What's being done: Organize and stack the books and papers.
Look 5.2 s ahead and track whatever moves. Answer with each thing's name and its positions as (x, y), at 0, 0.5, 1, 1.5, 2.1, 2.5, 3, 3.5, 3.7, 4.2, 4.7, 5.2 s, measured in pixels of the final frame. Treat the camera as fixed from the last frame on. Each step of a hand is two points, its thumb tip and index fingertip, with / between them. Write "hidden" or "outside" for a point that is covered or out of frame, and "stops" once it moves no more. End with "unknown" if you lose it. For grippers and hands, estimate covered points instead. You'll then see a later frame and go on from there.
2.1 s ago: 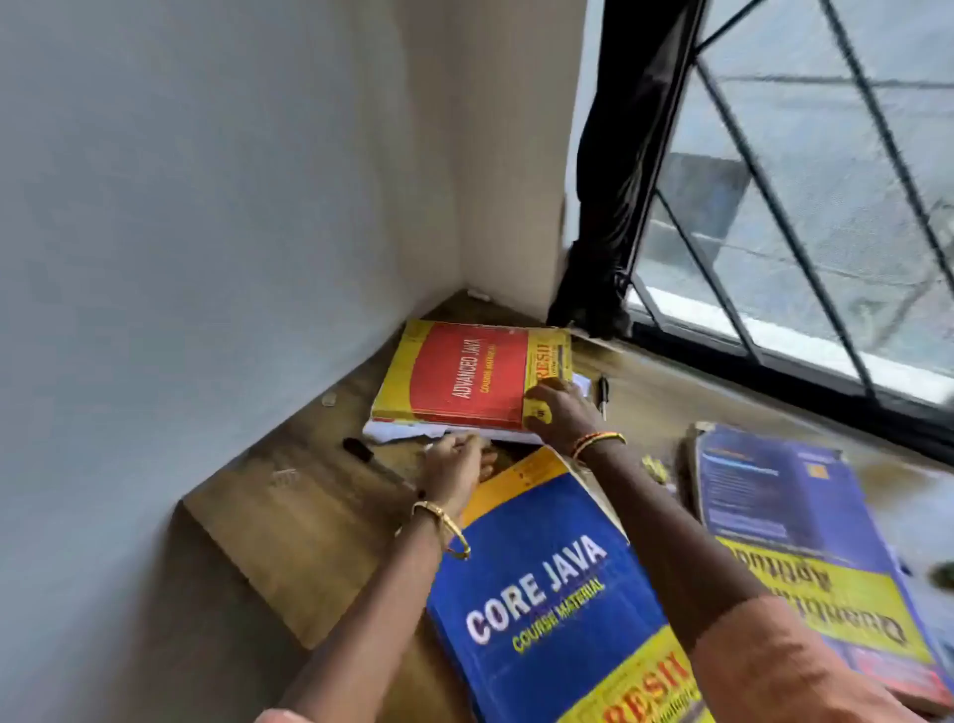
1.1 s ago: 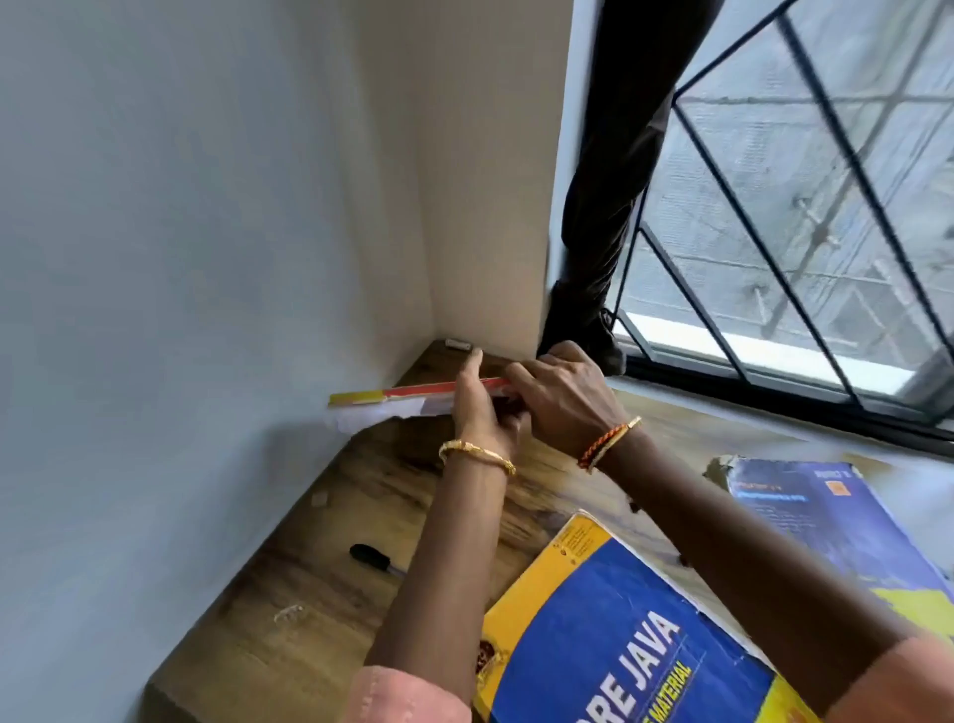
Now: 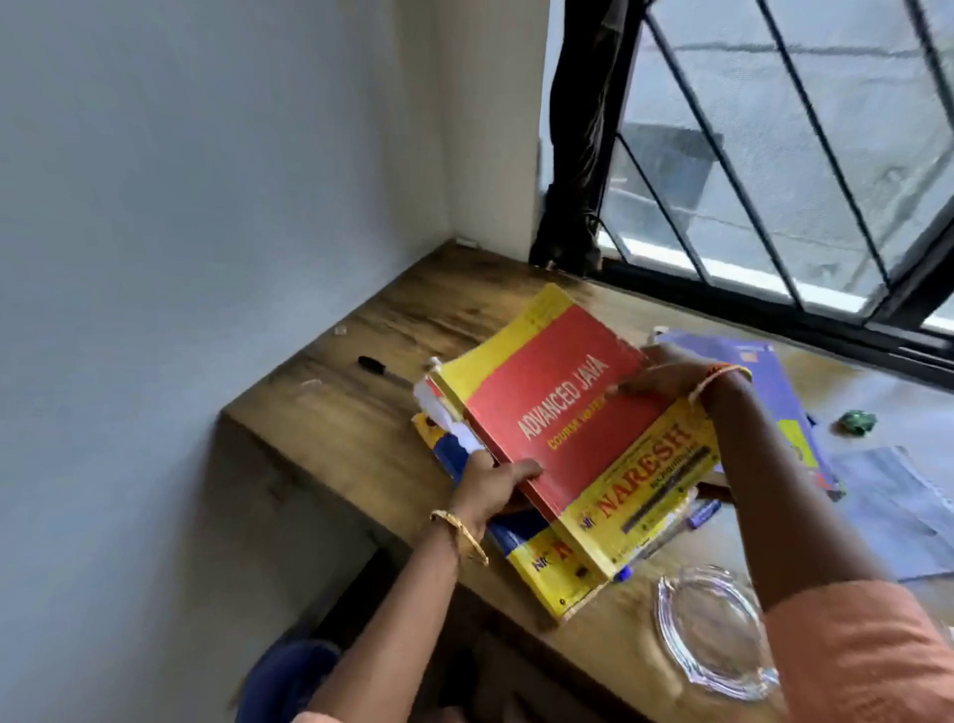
red and yellow Advanced Java book: (574, 422) (545, 460) (538, 444) (575, 365) (852, 555) outside outside outside outside outside outside outside
blue and yellow Core Java book: (514, 534) (514, 534) (510, 512) (498, 440) (704, 690) outside outside outside outside outside outside outside
white booklet with purple cover picture: hidden hidden outside outside outside outside outside outside (860, 540) (828, 570) (815, 571) (822, 582)
left hand: (548, 467)/(533, 471) (497, 473)/(467, 489) (537, 458)/(521, 444) (569, 364)/(566, 359) (837, 488)/(853, 479) outside outside outside outside (953, 600)/outside (927, 606)/(953, 624) (953, 617)/outside
right hand: (606, 395)/(610, 383) (568, 432)/(597, 403) (559, 424)/(596, 409) (641, 334)/(618, 353) outside/(950, 547) outside outside outside outside outside outside outside

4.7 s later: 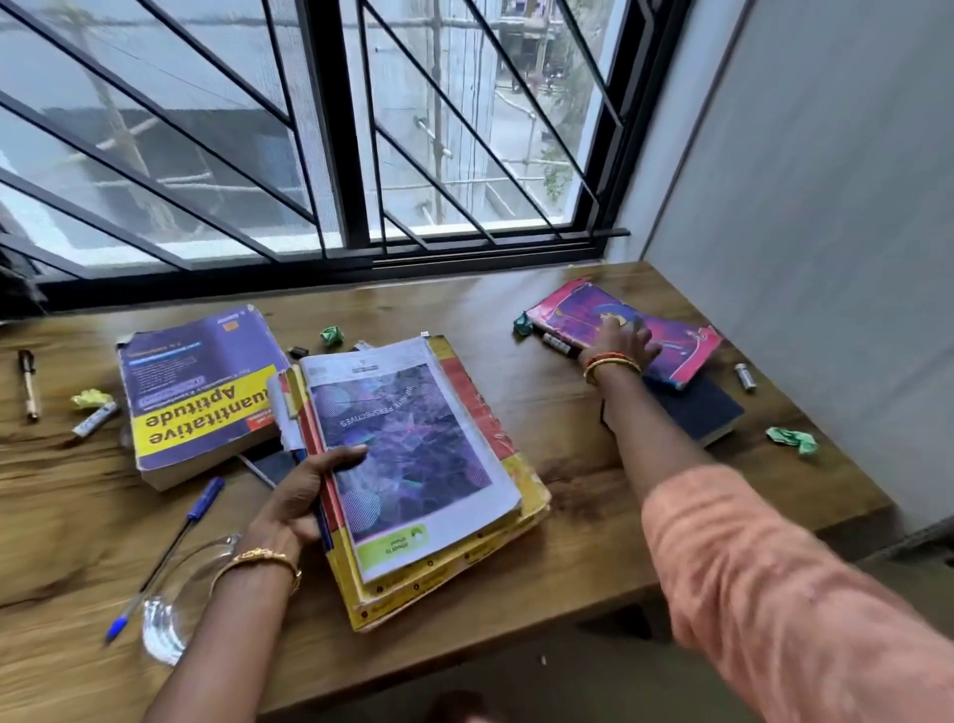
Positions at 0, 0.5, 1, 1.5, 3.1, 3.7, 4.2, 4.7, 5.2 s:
red and yellow Advanced Java book: (477, 425) (479, 422) (459, 386) (492, 439) (375, 531) (476, 511) (532, 559) (519, 593) (525, 538)
blue and yellow Core Java book: (417, 590) (421, 588) (393, 599) (389, 602) (387, 555) (486, 544) (537, 599) (520, 616) (529, 558)
white booklet with purple cover picture: (405, 450) (408, 455) (401, 547) (393, 546) (404, 462) (484, 460) (530, 531) (507, 581) (521, 525)
pink and purple cartoon notebook: (623, 328) (604, 302) (416, 427) (414, 427) (314, 377) (416, 368) (476, 428) (484, 468) (503, 430)
black pen: hidden hidden hidden hidden hidden hidden (526, 365) (558, 380) (558, 380)
left hand: (367, 453)/(380, 455) (367, 454)/(383, 457) (350, 451)/(371, 462) (334, 427)/(355, 444) (281, 401)/(283, 400) (384, 388)/(393, 378) (435, 449)/(464, 441) (435, 477)/(457, 476) (468, 424)/(413, 434)
right hand: (595, 351)/(606, 335) (607, 296)/(604, 295) (365, 438)/(364, 433) (327, 432)/(340, 438) (464, 434)/(468, 414) (492, 480)/(483, 494) (572, 406)/(558, 386) (576, 403)/(559, 452) (546, 424)/(569, 433)

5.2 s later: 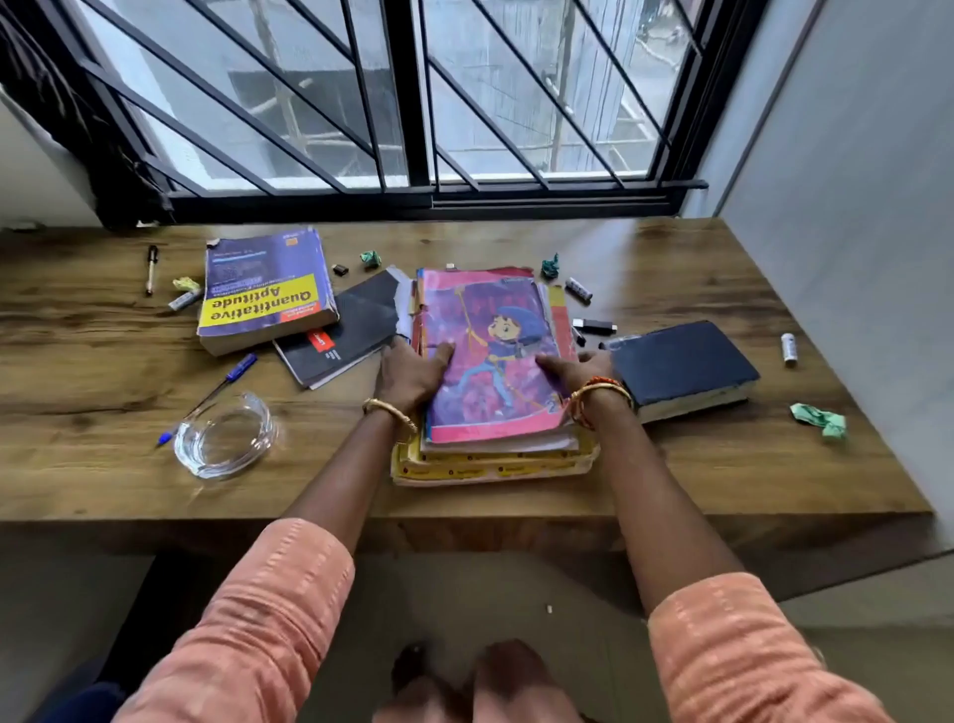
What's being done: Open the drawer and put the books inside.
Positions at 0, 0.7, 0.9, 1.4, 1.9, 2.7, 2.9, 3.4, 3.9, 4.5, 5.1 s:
red and yellow Advanced Java book: (492, 456) (489, 461) (489, 461) (489, 461) (489, 461) (489, 461) (489, 461) (489, 461) (496, 453) (507, 451) (599, 702)
blue and yellow Core Java book: (489, 473) (486, 475) (486, 475) (486, 475) (486, 475) (486, 475) (486, 475) (486, 475) (494, 466) (500, 465) (584, 721)
white booklet with purple cover picture: (495, 447) (490, 451) (490, 451) (490, 451) (490, 451) (490, 451) (490, 451) (490, 451) (498, 444) (514, 440) (606, 691)
pink and purple cartoon notebook: (489, 355) (485, 362) (485, 362) (485, 362) (485, 362) (485, 362) (485, 362) (485, 362) (485, 358) (500, 341) (606, 512)
wooden drawer: (596, 534) (578, 520) (581, 507) (570, 519) (564, 568) (566, 662) (569, 667) (547, 650) stops
left hand: (453, 341)/(411, 347) (426, 510)/(382, 462) (424, 528)/(380, 475) (441, 547)/(379, 465) (442, 622)/(394, 571) outside outside outside (444, 385)/(386, 388) (464, 381)/(467, 380) (562, 652)/(521, 539)
right hand: (529, 354)/(553, 368) (595, 568)/(581, 556) (630, 531)/(603, 503) (599, 537)/(569, 526) (616, 646)/(607, 641) outside outside (618, 683)/(611, 714) (561, 353)/(573, 377) (535, 357)/(562, 375) (671, 526)/(643, 493)

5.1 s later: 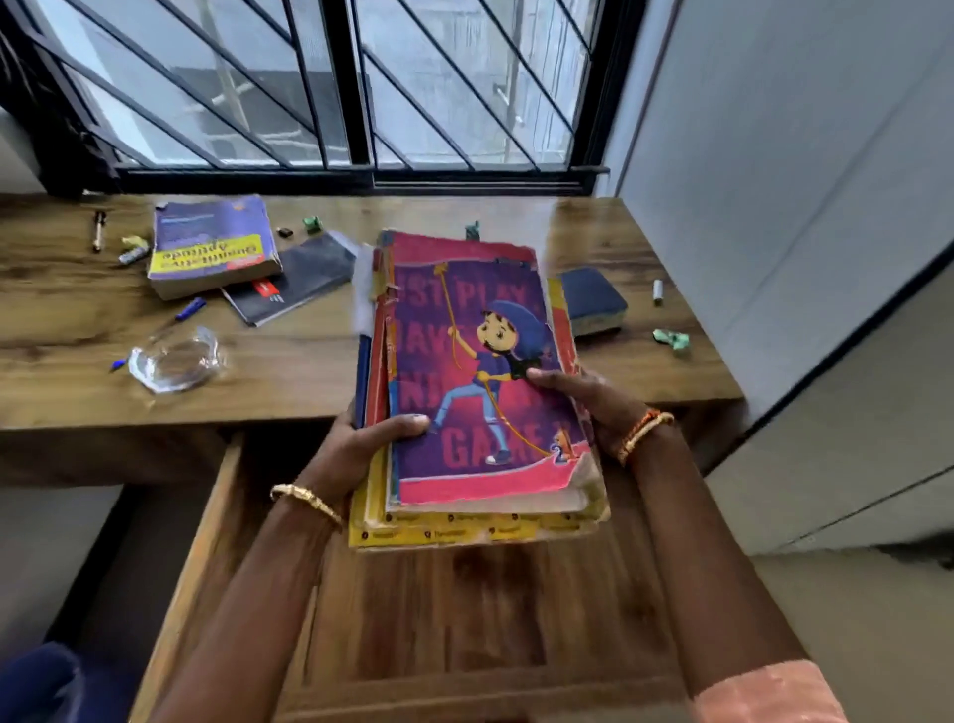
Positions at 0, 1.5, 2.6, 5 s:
red and yellow Advanced Java book: (480, 517) (663, 515) hidden (503, 500)
blue and yellow Core Java book: (470, 534) (553, 646) hidden (546, 637)
white booklet with purple cover picture: (484, 507) (573, 632) hidden hidden
pink and purple cartoon notebook: (480, 370) (594, 509) hidden (467, 470)
purple Quantitative Aptitude book: (212, 241) (212, 241) (196, 236) (274, 301)
left hand: (431, 435)/(421, 399) (538, 577)/(507, 541) (137, 281)/(139, 270) (220, 266)/(255, 273)
right hand: (527, 378)/(516, 368) (551, 530)/(582, 494) (232, 248)/(260, 259) (265, 282)/(287, 280)

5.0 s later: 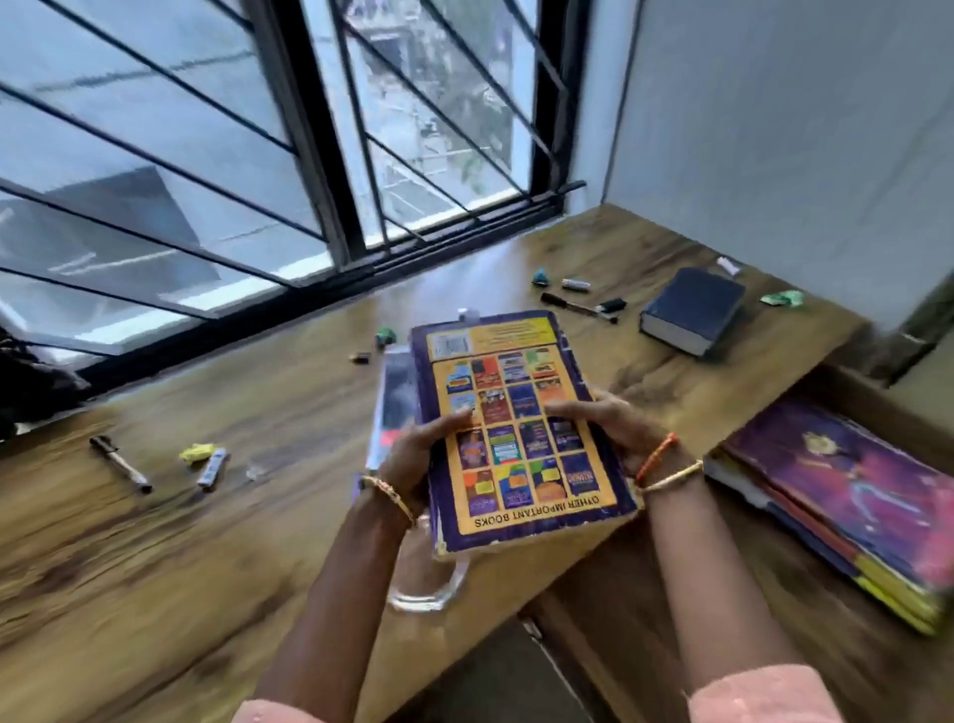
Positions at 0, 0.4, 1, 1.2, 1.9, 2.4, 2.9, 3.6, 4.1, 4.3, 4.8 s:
purple Quantitative Aptitude book: (514, 429) (754, 423) (883, 529) (886, 501) (911, 469) (888, 478) (896, 464) (912, 468) stops
black spiral notepad with red label: (395, 410) (395, 410) (395, 410) (395, 410) (395, 410) (395, 410) (395, 410) (430, 402) (429, 403) (467, 385) (627, 402)
left hand: (476, 419)/(485, 410) (577, 407)/(636, 432) (768, 504)/(752, 495) (819, 526)/(789, 501) (913, 536)/(866, 519) (892, 531)/(811, 500) (887, 523)/(825, 500) (423, 394)/(370, 419) (422, 403)/(426, 412) (467, 381)/(472, 369) (635, 418)/(636, 411)
right hand: (538, 412)/(530, 399) (763, 450)/(787, 386) (932, 581)/(884, 514) outside (864, 438)/(843, 386) (833, 416)/(833, 395) (848, 434)/(834, 426) (490, 383)/(489, 393) (491, 383)/(483, 391) (551, 346)/(545, 355) (667, 334)/(683, 291)

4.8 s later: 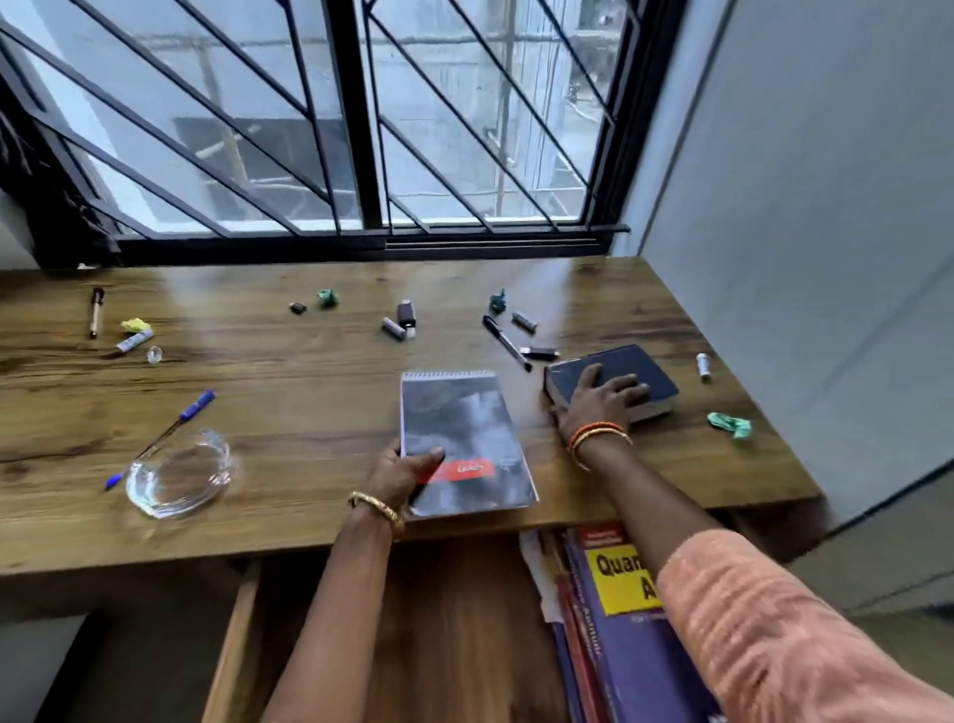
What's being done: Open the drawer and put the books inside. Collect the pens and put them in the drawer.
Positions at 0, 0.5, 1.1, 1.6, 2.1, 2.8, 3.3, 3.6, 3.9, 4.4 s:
black spiral notepad with red label: (462, 443) (462, 468) (454, 514) (521, 598) (520, 704) (497, 661) (491, 670) (491, 670) hidden hidden
thick dark hardcover book: (611, 383) (602, 430) (591, 487) (463, 626) (466, 717) outside outside outside hidden hidden
wooden drawer: (484, 641) (484, 641) (484, 641) (484, 641) (484, 641) (484, 641) (512, 603) (512, 562) (512, 539) (516, 551)
left hand: (445, 458)/(443, 451) (447, 488)/(444, 478) (436, 538)/(431, 520) (396, 634)/(465, 620) outside outside outside (484, 713)/(462, 662) (489, 597)/(456, 529) (470, 533)/(468, 493)
right hand: (559, 401)/(603, 365) (579, 493)/(589, 443) (594, 507)/(592, 518) (486, 680)/(495, 654) outside/(529, 703) outside outside (545, 684)/(554, 649) (508, 565)/(520, 521) (499, 504)/(515, 496)

